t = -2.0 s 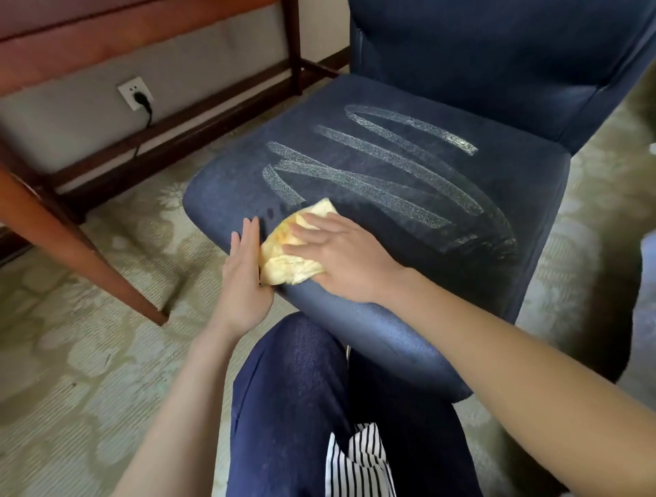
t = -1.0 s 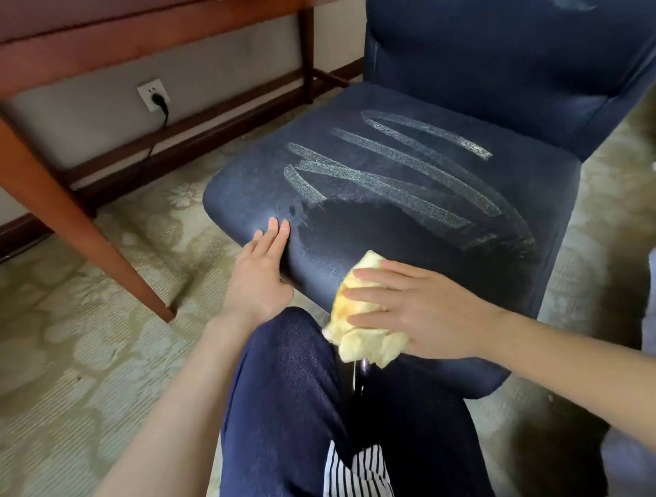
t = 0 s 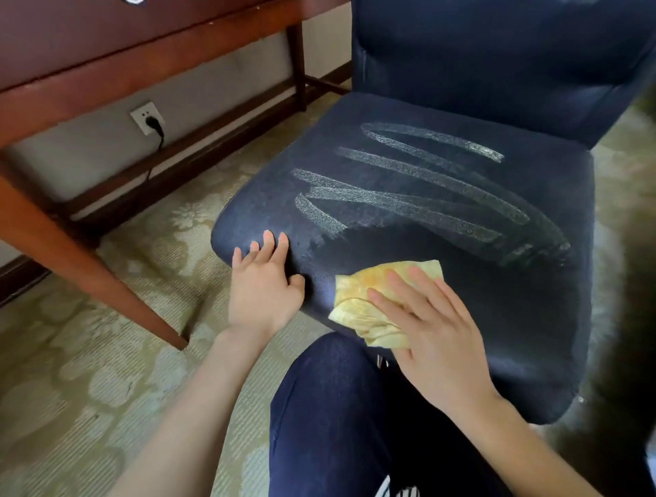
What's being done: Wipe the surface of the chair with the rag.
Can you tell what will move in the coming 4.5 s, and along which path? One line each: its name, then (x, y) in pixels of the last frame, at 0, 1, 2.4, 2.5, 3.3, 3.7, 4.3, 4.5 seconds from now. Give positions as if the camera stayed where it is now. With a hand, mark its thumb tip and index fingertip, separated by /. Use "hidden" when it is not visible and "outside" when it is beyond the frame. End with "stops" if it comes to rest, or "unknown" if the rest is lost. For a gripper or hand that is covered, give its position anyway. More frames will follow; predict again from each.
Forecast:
yellow rag: (379, 300) (458, 240) outside outside (477, 231) (346, 255) (426, 323) (390, 267)
dark leather swivel chair: (436, 184) (436, 182) (450, 188) (450, 187) (450, 184) (447, 184) (437, 193) (432, 195)
left hand: (293, 266)/(279, 228) (346, 279)/(321, 241) (336, 280)/(321, 245) (334, 280)/(318, 244) (331, 280)/(320, 241) (286, 285)/(285, 250) (287, 290)/(285, 249) (284, 291)/(281, 250)
right hand: (403, 336)/(375, 295) (439, 263)/(449, 235) outside outside (467, 251)/(465, 223) (345, 292)/(335, 254) (448, 350)/(419, 308) (404, 287)/(388, 255)

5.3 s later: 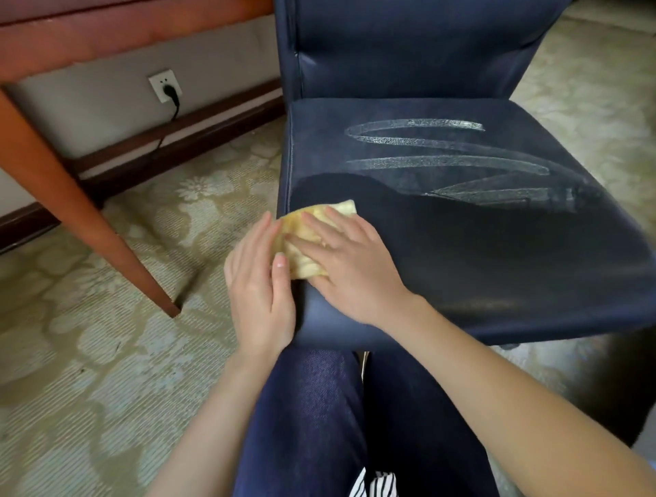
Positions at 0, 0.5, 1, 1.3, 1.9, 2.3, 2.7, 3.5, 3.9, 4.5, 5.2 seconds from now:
yellow rag: (308, 236) (356, 341) (350, 251) (352, 214) (358, 364) (449, 350) (525, 288) (373, 264) (438, 318) (482, 209) (386, 325)
dark leather swivel chair: (430, 169) (432, 172) (431, 169) (432, 170) (444, 179) (449, 178) (445, 178) (443, 171) (445, 168) (444, 164) (452, 173)
left hand: (274, 249)/(278, 220) (314, 251)/(316, 216) (309, 255)/(326, 229) (299, 259)/(327, 221) (359, 258)/(360, 221) (399, 277)/(391, 231) (395, 280)/(390, 234) (322, 236)/(316, 194) (381, 227)/(357, 186) (407, 238)/(377, 205) (329, 200)/(317, 169)
right hand: (307, 271)/(289, 239) (386, 369)/(347, 331) (360, 272)/(342, 240) (353, 228)/(345, 203) (371, 379)/(343, 355) (461, 350)/(444, 332) (535, 310)/(535, 270) (388, 304)/(372, 260) (468, 350)/(438, 303) (483, 226)/(480, 199) (408, 358)/(378, 323)

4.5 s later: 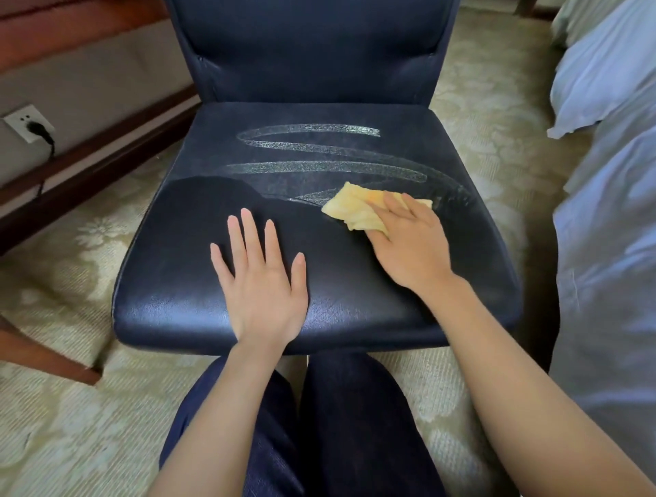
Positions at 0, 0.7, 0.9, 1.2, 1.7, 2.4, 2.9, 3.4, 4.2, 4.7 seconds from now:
yellow rag: (367, 207) (290, 349) (317, 376) (367, 372) (423, 236) (402, 258) (347, 308) (423, 184) (306, 275) (406, 223)
dark leather swivel chair: (316, 172) (332, 178) (330, 180) (326, 177) (328, 180) (329, 176) (337, 184) (337, 178) stops
left hand: (296, 254)/(264, 224) (212, 229)/(193, 198) (256, 231)/(228, 198) (302, 244)/(268, 209) (299, 247)/(266, 211) (281, 246)/(249, 215) (257, 237)/(229, 206) (256, 238)/(228, 203) stops
right hand: (370, 224)/(365, 198) (315, 378)/(283, 349) (345, 386)/(308, 369) (376, 395)/(358, 353) (439, 248)/(433, 222) (406, 279)/(410, 238) (373, 320)/(344, 291) (431, 196)/(434, 178) (312, 293)/(309, 281) (422, 232)/(413, 214)

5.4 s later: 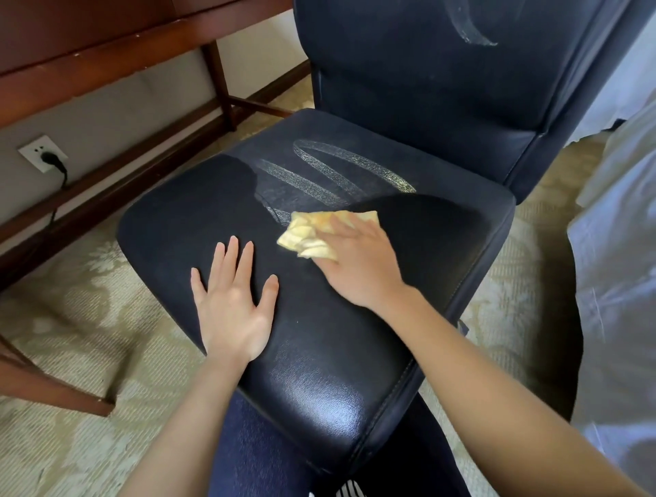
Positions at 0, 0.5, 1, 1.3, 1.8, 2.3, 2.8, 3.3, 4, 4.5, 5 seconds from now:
yellow rag: (318, 233) (354, 327) (455, 226) (468, 196) (413, 300) (387, 272) (350, 181) (292, 249) (305, 213) (262, 175) (280, 244)
dark leather swivel chair: (351, 211) (350, 213) (345, 212) (344, 214) (341, 213) (342, 208) (336, 201) (333, 206) (340, 197) (342, 188) (345, 194)
left hand: (270, 274)/(247, 242) (263, 272)/(248, 242) (263, 273)/(247, 243) (269, 275)/(249, 245) (273, 276)/(250, 247) (276, 262)/(254, 247) (258, 244)/(238, 217) (250, 247)/(236, 218) (254, 248)/(238, 219) (249, 245)/(235, 215) (250, 244)/(234, 214)
right hand: (312, 248)/(306, 231) (364, 343)/(356, 322) (463, 235)/(461, 216) (478, 200)/(472, 191) (415, 328)/(409, 295) (397, 280)/(399, 267) (362, 185)/(364, 168) (293, 262)/(293, 249) (307, 218)/(306, 204) (265, 174)/(265, 168) (286, 258)/(277, 244)

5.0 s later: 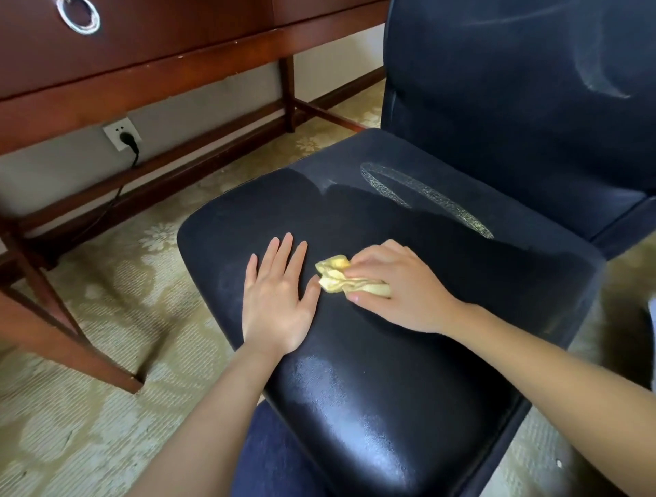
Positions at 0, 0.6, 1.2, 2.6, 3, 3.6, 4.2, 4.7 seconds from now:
yellow rag: (344, 277) (355, 252) (364, 206) (415, 211) (333, 253) (447, 336) (577, 297) (365, 366)
dark leather swivel chair: (422, 236) (423, 237) (422, 234) (407, 234) (406, 231) (401, 238) (395, 241) (395, 240)
left hand: (313, 270)/(301, 235) (313, 272)/(302, 237) (311, 272)/(300, 238) (389, 347)/(347, 311) (312, 325)/(316, 325) (310, 312)/(271, 259) (327, 324)/(282, 279) (304, 323)/(280, 281)
right hand: (348, 294)/(341, 276) (361, 264)/(355, 255) (366, 211)/(363, 206) (416, 210)/(413, 208) (326, 255)/(328, 246) (449, 350)/(449, 340) (579, 302)/(591, 300) (366, 385)/(365, 376)

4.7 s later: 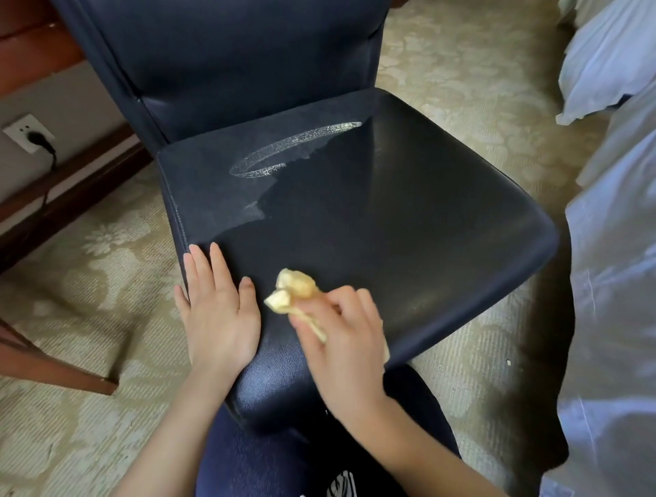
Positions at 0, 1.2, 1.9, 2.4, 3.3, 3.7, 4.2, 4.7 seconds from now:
yellow rag: (295, 296) (280, 182) (299, 259) (293, 148) (301, 302) (310, 204) (252, 170) (265, 265)
dark leather swivel chair: (313, 182) (289, 188) (296, 181) (289, 178) (291, 182) (291, 184) (292, 180) (289, 177)
left hand: (239, 276)/(209, 242) (240, 289)/(226, 254) (211, 223)/(181, 201) (212, 224)/(184, 201) (209, 226)/(182, 201) (212, 228)/(184, 204) (211, 229)/(184, 204) (206, 227)/(184, 204)
right hand: (298, 312)/(297, 306) (279, 187)/(284, 177) (308, 268)/(307, 263) (298, 149)/(299, 145) (313, 310)/(305, 304) (317, 213)/(317, 208) (253, 171)/(254, 162) (274, 276)/(274, 269)

